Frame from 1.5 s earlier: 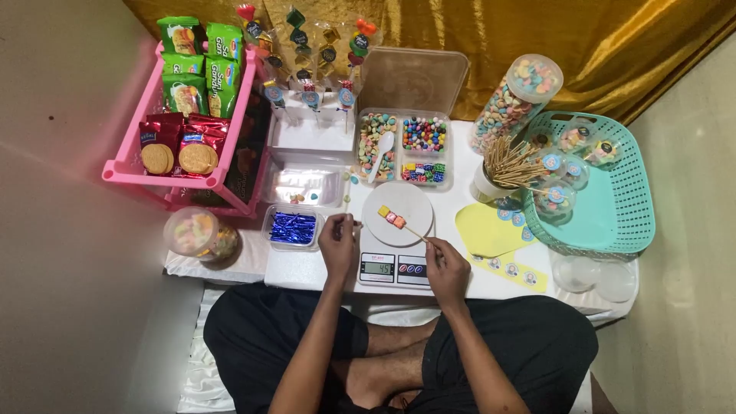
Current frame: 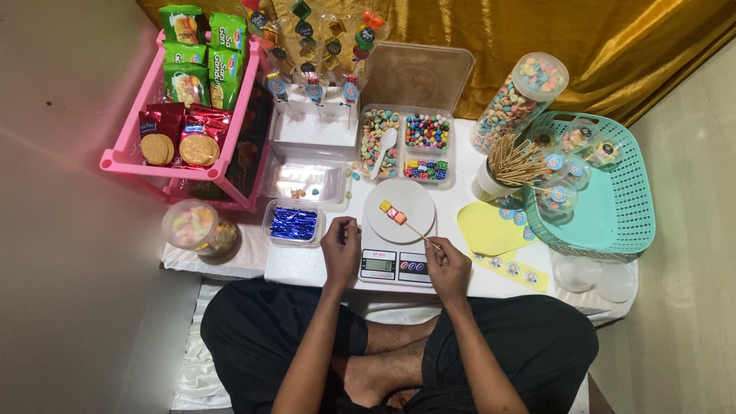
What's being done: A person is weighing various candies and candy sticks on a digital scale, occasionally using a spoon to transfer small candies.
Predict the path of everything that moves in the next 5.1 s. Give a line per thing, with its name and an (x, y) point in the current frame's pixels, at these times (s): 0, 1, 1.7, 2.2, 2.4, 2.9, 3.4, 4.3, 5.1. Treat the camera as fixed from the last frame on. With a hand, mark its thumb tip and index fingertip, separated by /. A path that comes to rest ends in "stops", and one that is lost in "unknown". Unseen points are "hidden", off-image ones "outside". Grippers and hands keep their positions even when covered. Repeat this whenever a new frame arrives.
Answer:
small clear plastic bag: hidden hidden (309, 172) (303, 168) (304, 175) (340, 272) (363, 299) (385, 277) (382, 276)
left hand: (352, 223)/(357, 223) (331, 178)/(329, 180) (311, 152)/(308, 155) (284, 144)/(288, 139) (290, 154)/(290, 150) (321, 248)/(328, 252) (338, 281)/(343, 275) (365, 261)/(367, 269) (362, 264)/(363, 265)
right hand: (430, 244)/(425, 244) (440, 237)/(435, 233) (436, 239)/(436, 234) (438, 239)/(438, 235) (439, 240)/(439, 236) (451, 243)/(449, 239) (407, 297)/(388, 279) (415, 263)/(407, 279) (414, 270)/(408, 277)

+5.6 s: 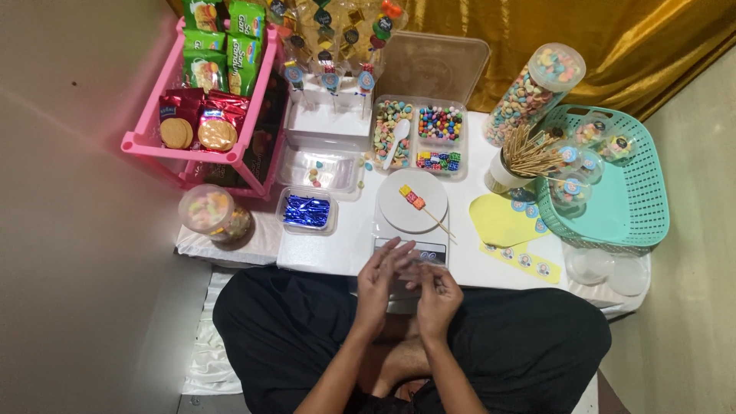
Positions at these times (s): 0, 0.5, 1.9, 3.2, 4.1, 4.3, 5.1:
wooden skewer with yellow, red and orange cubes: (419, 204) (419, 204) (395, 258) (377, 262) (379, 260) (381, 259) (381, 244)
small clear plastic bag: (398, 262) (367, 246) (328, 235) (376, 262) (378, 262) (379, 262) (379, 241)
left hand: (392, 256)/(400, 239) (348, 230)/(361, 224) (319, 221)/(333, 213) (377, 250)/(386, 242) (384, 267)/(388, 248) (385, 267)/(388, 249) (384, 253)/(392, 246)
right hand: (422, 268)/(419, 267) (463, 240)/(470, 233) (438, 294)/(436, 289) (407, 306)/(402, 308) (411, 308)/(405, 308) (412, 308)/(407, 309) (425, 275)/(422, 260)

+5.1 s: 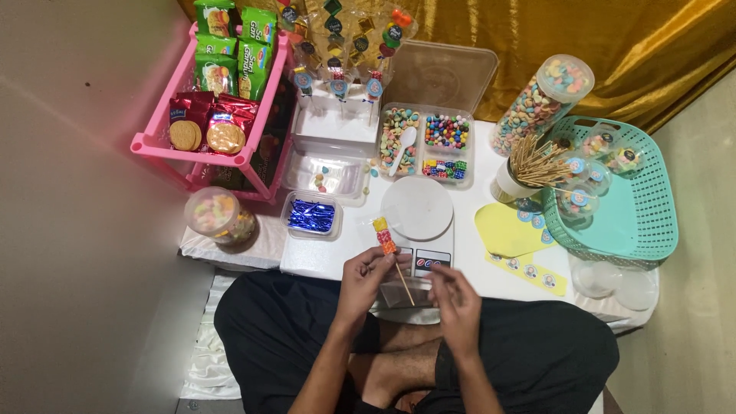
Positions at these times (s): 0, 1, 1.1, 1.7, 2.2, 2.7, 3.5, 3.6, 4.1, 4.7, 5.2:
wooden skewer with yellow, red and orange cubes: (390, 248) (406, 236) (404, 236) (403, 240) (409, 244) (410, 243) (407, 246) (405, 246) (403, 248) (405, 257) (404, 260)
small clear plastic bag: (388, 246) (405, 233) (404, 232) (403, 235) (408, 239) (410, 241) (407, 244) (405, 243) (404, 245) (405, 253) (405, 256)
left hand: (392, 258)/(400, 251) (409, 243)/(413, 238) (408, 243)/(411, 238) (405, 249)/(410, 245) (404, 256)/(402, 238) (403, 261)/(403, 254) (405, 263)/(406, 258) (404, 261)/(405, 258) (402, 264)/(403, 260) (402, 274)/(406, 265) (405, 274)/(406, 273)
right hand: (433, 281)/(430, 266) (411, 250)/(411, 242) (411, 251)/(411, 244) (406, 260)/(405, 255) (407, 261)/(410, 252) (410, 261)/(415, 251) (408, 263)/(405, 258) (408, 264)/(405, 258) (407, 268)/(406, 258) (408, 273)/(421, 250) (404, 276)/(417, 266)

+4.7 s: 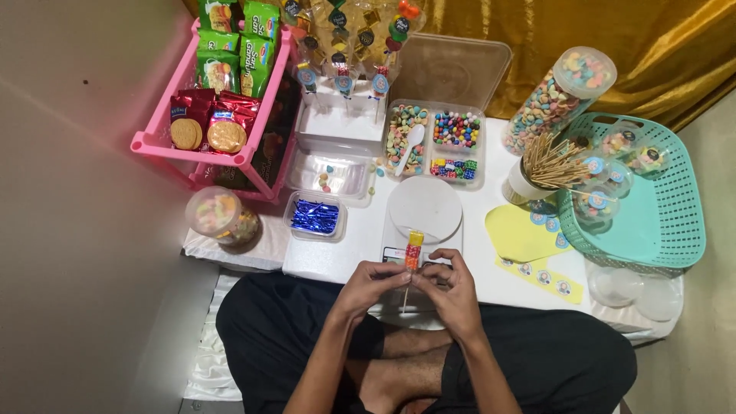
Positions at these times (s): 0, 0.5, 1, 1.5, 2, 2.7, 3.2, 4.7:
wooden skewer with yellow, red and orange cubes: (412, 263) (410, 266) (412, 266) (418, 275) (408, 264) (381, 237) (373, 234) (395, 251)
small clear plastic bag: (412, 259) (411, 262) (412, 263) (418, 271) (408, 261) (380, 235) (372, 233) (394, 247)
left hand: (408, 281)/(413, 272) (411, 281)/(412, 280) (415, 282)/(416, 276) (421, 292)/(426, 287) (411, 279)/(416, 275) (388, 253)/(399, 250) (381, 248)/(394, 245) (398, 267)/(405, 261)
right hand: (414, 280)/(428, 257) (410, 283)/(424, 272) (413, 265)/(413, 257) (414, 271)/(417, 270) (419, 265)/(413, 258) (410, 275)/(404, 279) (396, 286)/(395, 271) (405, 275)/(410, 271)

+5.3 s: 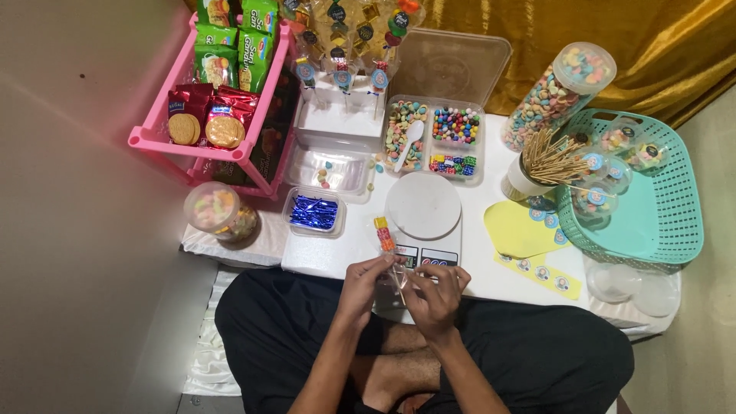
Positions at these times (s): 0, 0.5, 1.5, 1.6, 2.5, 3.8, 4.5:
wooden skewer with yellow, red and orange cubes: (389, 245) (391, 247) (391, 250) (392, 252) (399, 270) (406, 272) (412, 269)
small clear plastic bag: (388, 243) (390, 245) (389, 247) (390, 249) (399, 266) (408, 268) (413, 265)
left hand: (391, 260)/(403, 260) (394, 263)/(405, 261) (394, 264)/(404, 265) (397, 265)/(405, 265) (402, 283)/(409, 287) (403, 289)/(403, 278) (407, 293)/(409, 276)
right hand: (403, 274)/(409, 277) (403, 271)/(411, 273) (398, 278)/(394, 283) (396, 281)/(393, 282) (431, 280)/(411, 276) (399, 283)/(406, 284) (406, 281)/(408, 276)

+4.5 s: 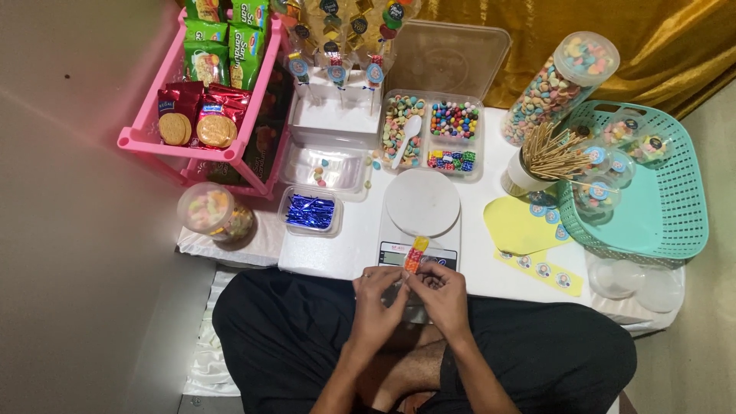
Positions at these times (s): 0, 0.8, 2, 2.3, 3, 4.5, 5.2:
left hand: (407, 290)/(409, 273) (415, 289)/(418, 283) (402, 296)/(411, 292) (406, 297)/(411, 288) (405, 283)/(406, 274) (398, 296)/(407, 281) (404, 300)/(408, 293)
right hand: (406, 278)/(408, 273) (400, 280)/(413, 286) (404, 291)/(406, 291) (405, 289)/(411, 293) (407, 282)/(403, 276) (406, 282)/(405, 278) (404, 287)/(404, 290)

